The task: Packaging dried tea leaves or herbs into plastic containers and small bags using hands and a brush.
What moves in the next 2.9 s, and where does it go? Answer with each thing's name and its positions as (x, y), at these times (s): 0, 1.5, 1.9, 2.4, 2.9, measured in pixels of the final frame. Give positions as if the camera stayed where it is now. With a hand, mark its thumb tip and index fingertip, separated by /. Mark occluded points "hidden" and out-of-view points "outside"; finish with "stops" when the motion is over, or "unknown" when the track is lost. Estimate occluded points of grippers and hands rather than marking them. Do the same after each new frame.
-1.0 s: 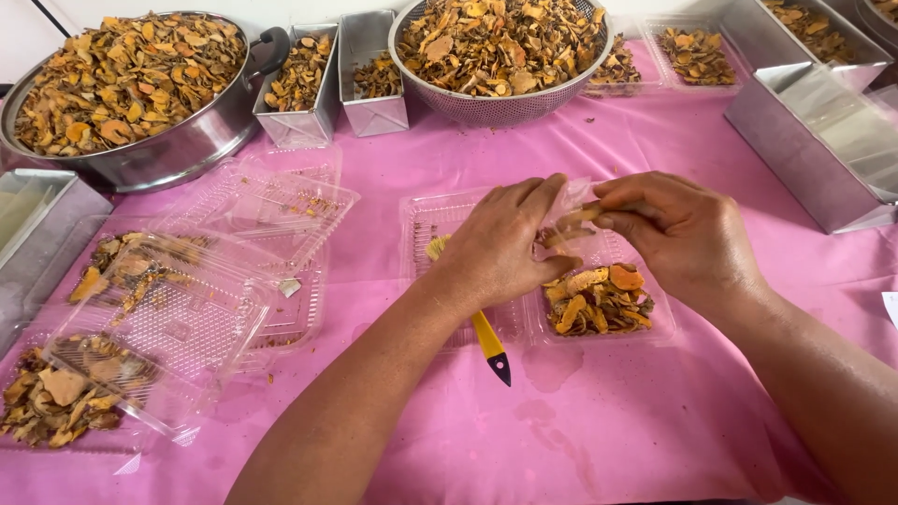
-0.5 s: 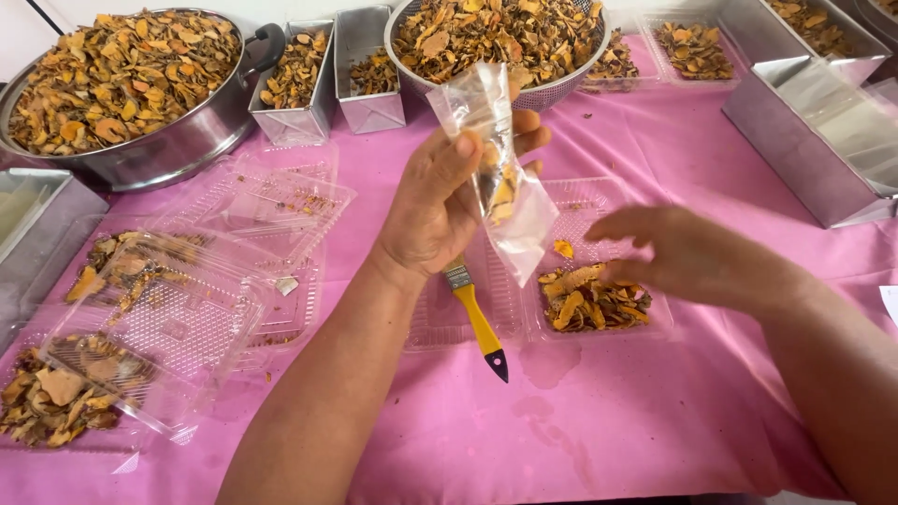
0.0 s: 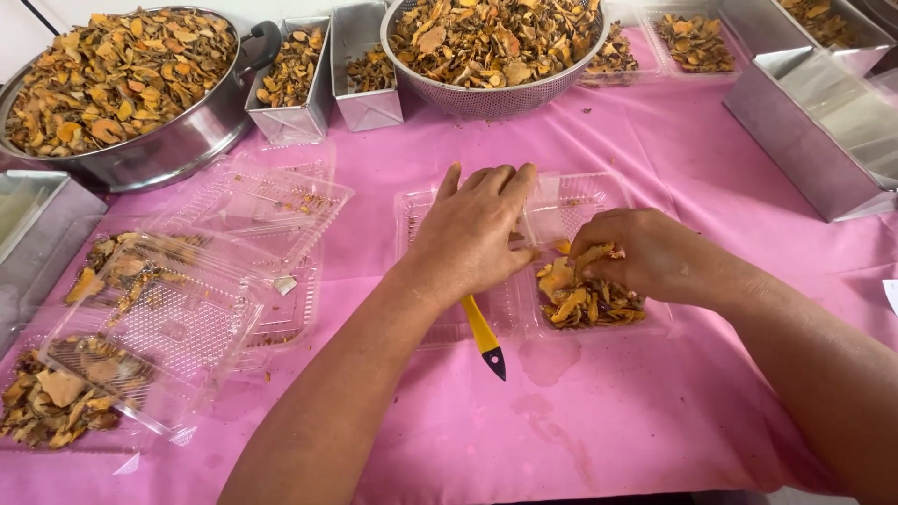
small clear plastic bag: (540, 213) (562, 210) (537, 259) (509, 230) (547, 261)
pinch of dried herb slices: (596, 255) (580, 168) (554, 191) (519, 221) (553, 258)
left hand: (529, 258)/(533, 175) (580, 256)/(590, 185) (556, 250)/(574, 212) (495, 214)/(585, 201) (531, 264)/(589, 244)
right hand: (586, 273)/(578, 260) (584, 173)/(579, 154) (603, 267)/(562, 224) (563, 212)/(566, 177) (576, 253)/(568, 263)

